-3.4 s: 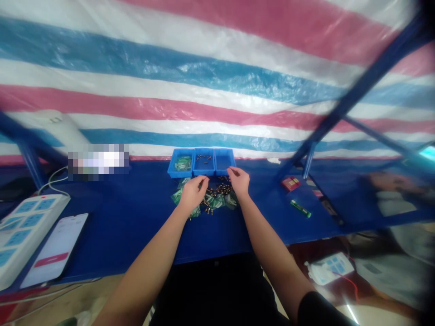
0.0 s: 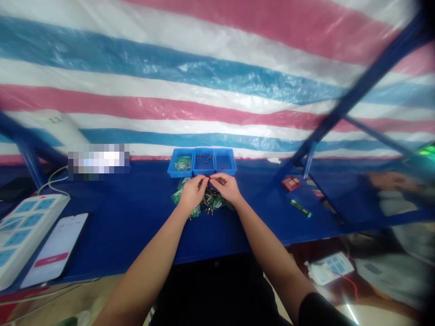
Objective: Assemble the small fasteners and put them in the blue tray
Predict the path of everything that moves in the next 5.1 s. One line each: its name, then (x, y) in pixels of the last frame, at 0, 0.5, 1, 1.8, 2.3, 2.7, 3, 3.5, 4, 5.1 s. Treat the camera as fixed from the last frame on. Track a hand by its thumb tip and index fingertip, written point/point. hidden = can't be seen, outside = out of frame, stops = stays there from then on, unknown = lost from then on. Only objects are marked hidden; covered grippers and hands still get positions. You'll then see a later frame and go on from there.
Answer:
small black fastener: (209, 177) (209, 178) (182, 207) (212, 179) stops
left hand: (208, 180)/(208, 182) (207, 181)/(208, 181) (189, 172)/(191, 170) (195, 173)/(197, 170) (208, 181)/(209, 177) (208, 180)/(210, 179) (209, 181)/(210, 178) (209, 181)/(210, 179) (209, 181)/(210, 180) (208, 181)/(210, 175)
right hand: (212, 181)/(211, 178) (211, 181)/(210, 179) (187, 210)/(185, 210) (213, 180)/(211, 179) (214, 180)/(212, 179) (213, 181)/(211, 178) (214, 180)/(211, 178) (213, 181)/(211, 179) (214, 181)/(210, 179) (215, 177)/(213, 179)

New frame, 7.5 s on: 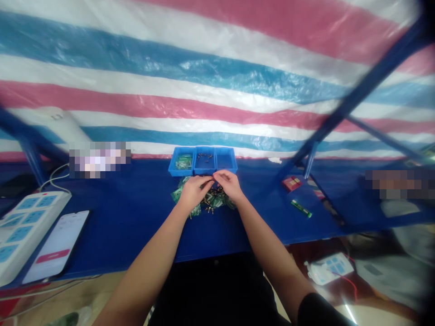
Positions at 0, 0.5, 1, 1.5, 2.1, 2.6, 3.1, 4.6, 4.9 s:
small black fastener: (213, 176) (213, 175) (211, 176) (229, 170) hidden hidden hidden hidden hidden
left hand: (212, 183)/(214, 180) (210, 181)/(213, 177) (208, 179)/(209, 178) (208, 180)/(210, 178) (209, 180)/(211, 178) (208, 180)/(211, 179) (209, 181)/(211, 179) (206, 180)/(208, 179) (205, 179)/(205, 173)
right hand: (215, 176)/(214, 176) (213, 179)/(212, 173) (214, 178)/(212, 176) (231, 168)/(231, 167) (227, 179)/(228, 177) (224, 177)/(224, 178) (224, 179)/(221, 177) (209, 180)/(206, 179) (208, 175)/(207, 173)

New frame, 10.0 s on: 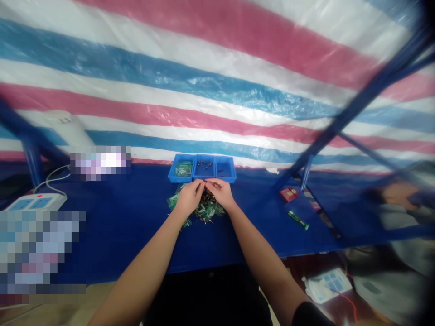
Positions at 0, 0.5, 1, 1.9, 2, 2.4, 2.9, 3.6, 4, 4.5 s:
right hand: (207, 184)/(205, 181) (207, 184)/(205, 180) (208, 183)/(206, 180) (207, 183)/(206, 180) (207, 184)/(205, 181) (207, 184)/(205, 180) (212, 180)/(212, 173) (213, 187)/(210, 183) (211, 188)/(207, 185) (206, 190)/(204, 189)

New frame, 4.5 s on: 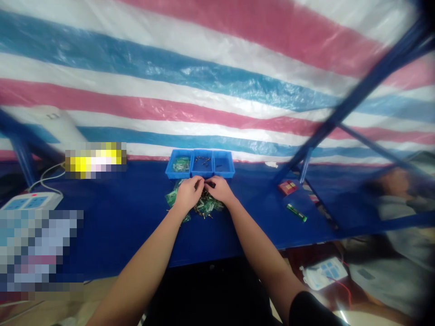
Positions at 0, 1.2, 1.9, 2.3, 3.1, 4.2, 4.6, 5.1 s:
right hand: (205, 186)/(203, 185) (207, 178)/(206, 173) stops

